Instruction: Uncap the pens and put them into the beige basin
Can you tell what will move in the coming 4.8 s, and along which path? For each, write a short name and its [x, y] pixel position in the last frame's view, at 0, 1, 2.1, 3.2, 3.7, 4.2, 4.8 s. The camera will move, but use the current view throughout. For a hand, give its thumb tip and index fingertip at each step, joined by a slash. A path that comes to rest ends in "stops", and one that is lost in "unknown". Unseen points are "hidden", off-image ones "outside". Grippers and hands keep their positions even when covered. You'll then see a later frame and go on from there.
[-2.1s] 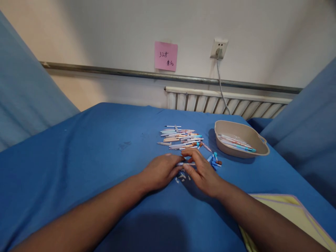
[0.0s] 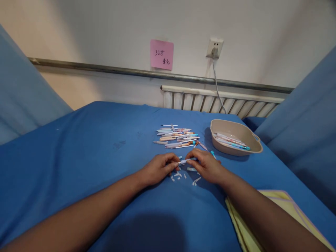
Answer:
light blue pen: [180, 163] [180, 166] [180, 167] [179, 166] [180, 154] [180, 155] [185, 157]
small blue pen cap: hidden hidden hidden hidden hidden [212, 151] [200, 146]
left hand: [181, 165]/[181, 166] [180, 170]/[184, 156] [181, 172]/[186, 156] [180, 171]/[184, 164] [179, 156]/[179, 163] [181, 158]/[179, 162] [182, 161]/[181, 163]
right hand: [189, 162]/[187, 162] [184, 168]/[183, 166] [182, 170]/[183, 165] [186, 161]/[188, 166] [210, 159]/[207, 159] [213, 168]/[209, 165] [200, 145]/[198, 143]

